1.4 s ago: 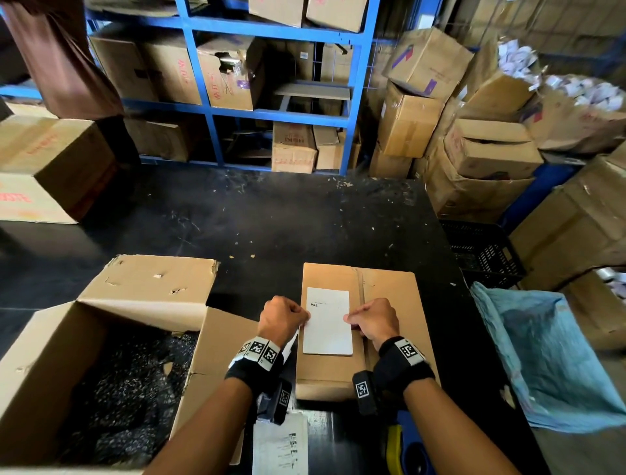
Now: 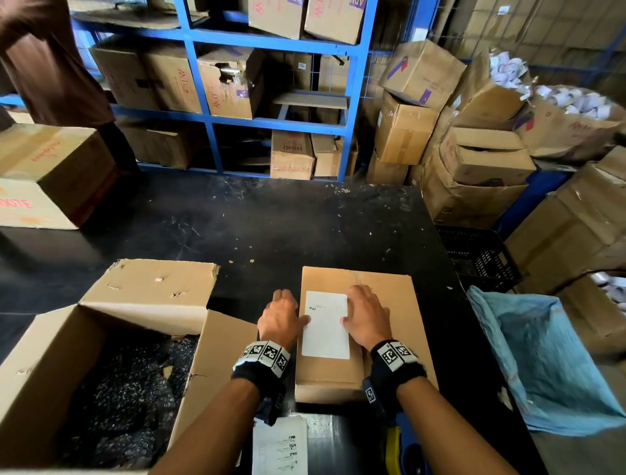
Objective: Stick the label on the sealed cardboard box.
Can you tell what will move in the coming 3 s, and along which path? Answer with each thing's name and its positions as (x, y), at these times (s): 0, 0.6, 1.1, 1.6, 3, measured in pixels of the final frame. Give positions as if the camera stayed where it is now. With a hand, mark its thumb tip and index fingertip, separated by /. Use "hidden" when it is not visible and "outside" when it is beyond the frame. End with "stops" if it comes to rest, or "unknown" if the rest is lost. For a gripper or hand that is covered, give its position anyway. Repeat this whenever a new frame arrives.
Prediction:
left hand: (308, 316)/(295, 303) (300, 330)/(320, 301) (320, 387)/(328, 358) (317, 329)/(316, 306) (347, 393)/(342, 347)
right hand: (341, 318)/(348, 293) (347, 380)/(341, 349) (350, 386)/(343, 353) (350, 386)/(342, 353) (376, 392)/(383, 352)

